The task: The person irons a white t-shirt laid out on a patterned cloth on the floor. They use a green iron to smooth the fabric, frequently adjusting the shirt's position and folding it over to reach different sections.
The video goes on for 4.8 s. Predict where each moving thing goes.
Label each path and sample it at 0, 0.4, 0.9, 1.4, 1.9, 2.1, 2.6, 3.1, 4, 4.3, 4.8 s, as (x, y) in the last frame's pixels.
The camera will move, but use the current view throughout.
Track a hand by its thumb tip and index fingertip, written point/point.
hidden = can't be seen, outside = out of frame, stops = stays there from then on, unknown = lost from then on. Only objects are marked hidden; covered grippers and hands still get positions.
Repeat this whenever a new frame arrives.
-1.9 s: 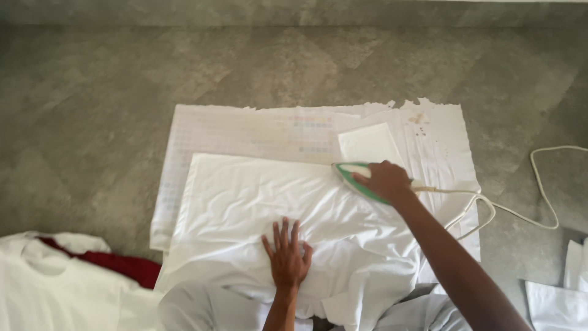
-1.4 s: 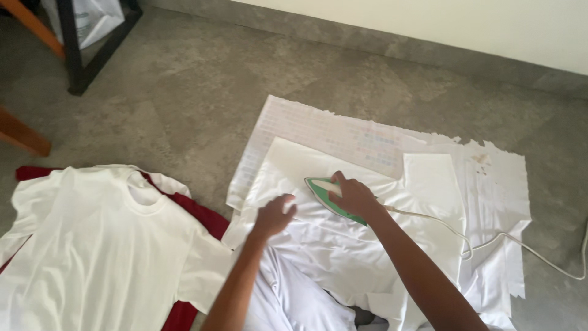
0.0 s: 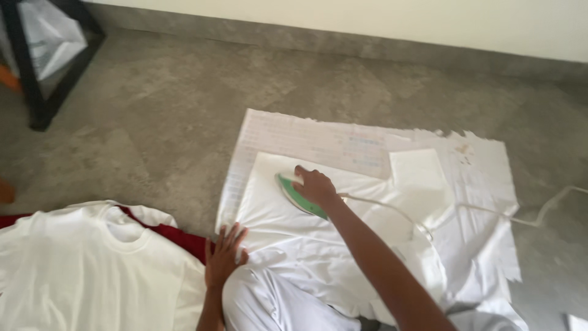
green and white iron: (305, 195) (425, 221) (462, 217) (407, 207) (435, 216) (429, 230) (472, 233) (493, 230) (484, 207) (444, 206) (382, 190)
white t-shirt: (340, 230) (345, 227) (344, 231) (341, 233) (341, 233) (336, 232) (332, 235) (347, 213) (348, 229) (351, 229) (338, 219)
left hand: (244, 250)/(245, 227) (246, 251)/(246, 226) (295, 214)/(298, 199) (352, 196)/(354, 178) (351, 197)/(354, 177) (351, 196)/(349, 177) (397, 173)/(392, 170) (404, 150)/(396, 136) (412, 243)/(414, 242) (269, 166)/(263, 143) (250, 136)/(250, 130)
right hand: (294, 183)/(298, 175) (418, 211)/(423, 202) (451, 212)/(462, 208) (393, 193)/(410, 196) (423, 200)/(437, 207) (417, 223)/(429, 224) (462, 223)/(475, 230) (486, 214)/(497, 229) (482, 192)/(500, 213) (438, 193)/(459, 210) (368, 180)/(386, 187)

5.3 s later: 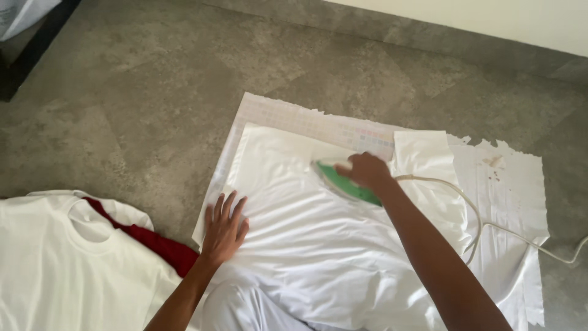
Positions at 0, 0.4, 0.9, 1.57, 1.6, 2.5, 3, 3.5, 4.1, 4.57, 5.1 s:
green and white iron: (349, 182) (345, 189) (313, 178) (305, 181) (312, 187) (441, 219) (402, 231) (368, 225) (418, 199) (434, 224) (498, 238)
white t-shirt: (340, 230) (339, 233) (336, 234) (336, 229) (336, 230) (338, 233) (332, 227) (336, 232) (337, 230) (336, 233) (327, 228)
left hand: (246, 221)/(245, 198) (244, 221)/(242, 196) (244, 221)/(232, 193) (245, 222)/(230, 192) (244, 222)/(230, 192) (240, 220)/(227, 192) (240, 220)/(227, 192) (240, 220)/(226, 191) (242, 219)/(228, 191) (241, 220)/(227, 192) (255, 216)/(242, 187)
right hand: (332, 167)/(350, 164) (327, 187)/(342, 177) (296, 177)/(311, 165) (289, 172)/(308, 169) (295, 178)/(313, 174) (429, 207)/(453, 215) (384, 231)/(405, 230) (348, 225)/(370, 219) (406, 182)/(426, 190) (423, 222)/(432, 214) (490, 237)/(504, 234)

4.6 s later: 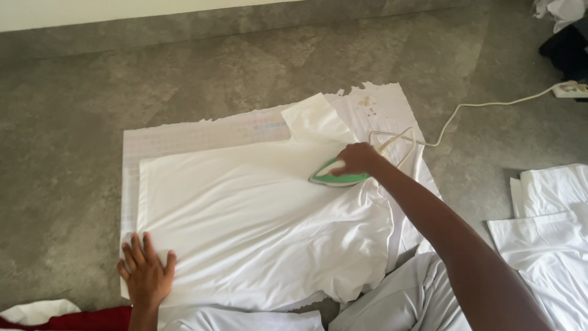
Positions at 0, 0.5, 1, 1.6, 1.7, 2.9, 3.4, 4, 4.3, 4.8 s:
green and white iron: (340, 171) (390, 158) (372, 201) (388, 198) (387, 199) (379, 214) (355, 209) (352, 205) (392, 185) (438, 187)
white t-shirt: (271, 219) (263, 219) (264, 221) (257, 206) (254, 201) (272, 195) (269, 189) (257, 196) (255, 199) (276, 198)
left hand: (172, 254)/(145, 234) (187, 242)/(161, 223) (268, 175)/(265, 158) (253, 109)/(252, 109) (245, 105)/(246, 97) (185, 165)/(168, 150) (150, 152)/(144, 158) (255, 194)/(254, 184) (362, 278)/(376, 247) (395, 265)/(393, 257)
right hand: (329, 174)/(337, 163) (382, 161)/(394, 153) (369, 208)/(377, 197) (386, 206)/(408, 205) (386, 206)/(410, 206) (380, 223)/(392, 216) (355, 214)/(366, 210) (346, 207)/(360, 199) (391, 185)/(400, 183) (436, 179)/(448, 188)

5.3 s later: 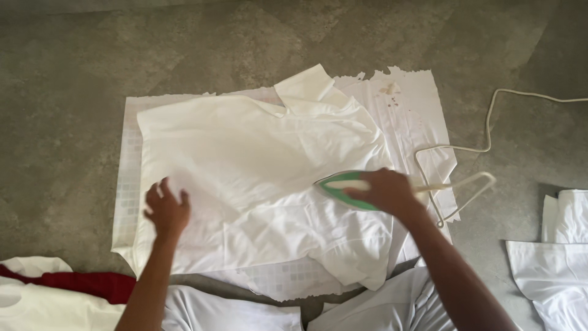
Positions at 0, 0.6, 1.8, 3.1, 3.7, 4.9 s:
green and white iron: (354, 190) (331, 156) (366, 108) (361, 144) (368, 135) (185, 171)
white t-shirt: (266, 184) (257, 175) (255, 173) (266, 182) (261, 181) (239, 186)
left hand: (183, 192)/(165, 178) (165, 206)/(145, 191) (362, 263)/(369, 224) (171, 193)/(146, 181) (174, 198)/(150, 182) (156, 259)/(155, 233)
right hand: (339, 192)/(349, 183) (314, 146)/(333, 142) (354, 107)/(376, 103) (342, 129)/(364, 132) (356, 110)/(381, 122) (175, 165)/(168, 152)

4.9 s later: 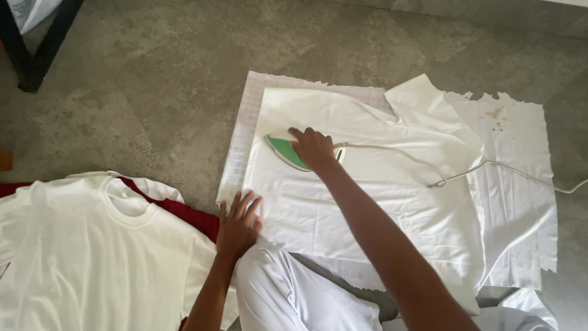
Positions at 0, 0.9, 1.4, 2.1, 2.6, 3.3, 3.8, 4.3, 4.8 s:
green and white iron: (300, 152) (453, 192) (445, 209) (362, 208) (447, 212) (410, 217) (390, 213) (360, 213) (298, 198)
left hand: (259, 221)/(262, 198) (259, 220)/(262, 197) (260, 219)/(263, 197) (260, 221)/(262, 197) (259, 218)/(261, 196) (358, 289)/(353, 261) (360, 283)/(354, 268) (363, 286)/(355, 266) (364, 289)/(357, 268)
right hand: (294, 144)/(290, 131) (463, 182)/(457, 168) (448, 199)/(446, 183) (354, 209)/(366, 196) (436, 205)/(453, 202) (395, 214)/(413, 207) (377, 206)/(395, 198) (343, 208)/(363, 196) (281, 194)/(304, 183)

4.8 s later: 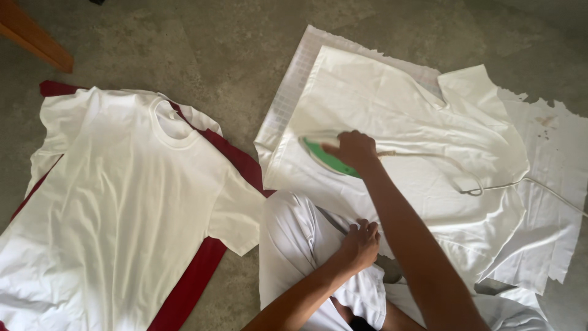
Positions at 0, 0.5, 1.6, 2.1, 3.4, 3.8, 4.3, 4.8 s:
green and white iron: (333, 154) (321, 145) (481, 211) (501, 224) (472, 226) (450, 221) (405, 196) (384, 183)
white t-shirt: (390, 152) (406, 156) (400, 161) (408, 162) (371, 156) (373, 158) (390, 157) (404, 160)
left hand: (373, 253)/(370, 234) (371, 249)/(375, 234) (393, 260)/(393, 239) (469, 292)/(473, 287) (298, 117)/(284, 113) (294, 111)/(285, 112) (294, 147)/(276, 143) (287, 172)/(282, 163)
right hand: (318, 145)/(340, 142) (304, 134)/(325, 138) (476, 205)/(489, 202) (494, 223)/(507, 216) (469, 234)/(479, 229) (445, 230)/(460, 230) (412, 201)/(404, 181) (386, 182)/(381, 164)

